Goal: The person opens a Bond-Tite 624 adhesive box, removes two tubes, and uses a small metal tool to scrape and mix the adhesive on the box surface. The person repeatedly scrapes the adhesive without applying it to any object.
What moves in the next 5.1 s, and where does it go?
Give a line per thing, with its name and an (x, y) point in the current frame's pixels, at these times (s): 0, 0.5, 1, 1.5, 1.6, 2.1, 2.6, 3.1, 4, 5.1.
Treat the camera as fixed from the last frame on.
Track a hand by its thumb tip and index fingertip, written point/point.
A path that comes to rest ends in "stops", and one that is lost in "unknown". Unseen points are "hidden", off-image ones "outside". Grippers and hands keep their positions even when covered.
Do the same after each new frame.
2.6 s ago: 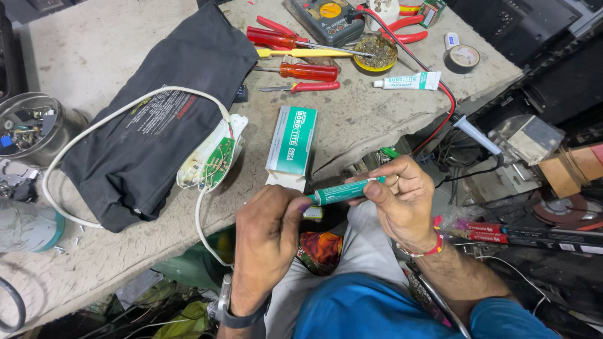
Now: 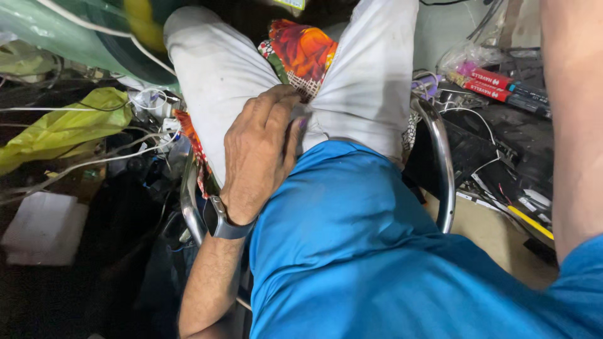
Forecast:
small pink-handled screwdriver: hidden hidden hidden (508, 51) (518, 77) hidden hidden outside outside outside

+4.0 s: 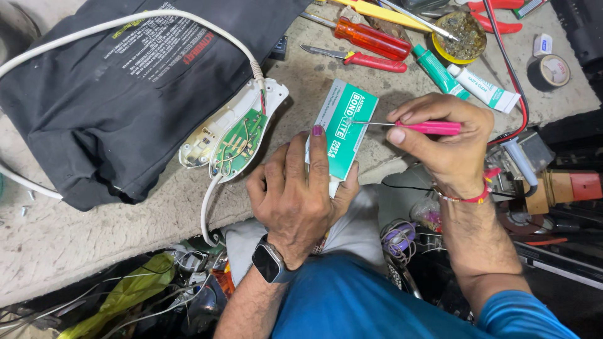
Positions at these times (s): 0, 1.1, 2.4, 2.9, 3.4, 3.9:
small pink-handled screwdriver: (407, 125) (402, 133) (400, 137) (399, 134) (403, 127) (396, 130)
right hand: (390, 131)/(406, 126) (393, 136)/(396, 128) (390, 135)/(390, 129) (390, 134)/(388, 127) stops

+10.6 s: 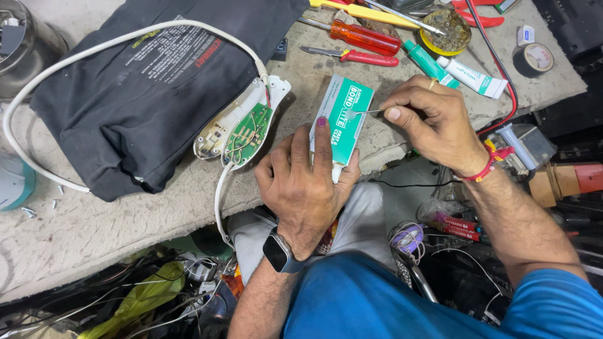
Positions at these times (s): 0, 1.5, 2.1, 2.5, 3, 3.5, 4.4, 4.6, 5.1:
right hand: (390, 113)/(390, 107) (384, 103)/(381, 98) (386, 103)/(385, 99) (386, 108)/(386, 104) (383, 108)/(380, 102) (383, 105)/(380, 102) (385, 110)/(385, 105) stops

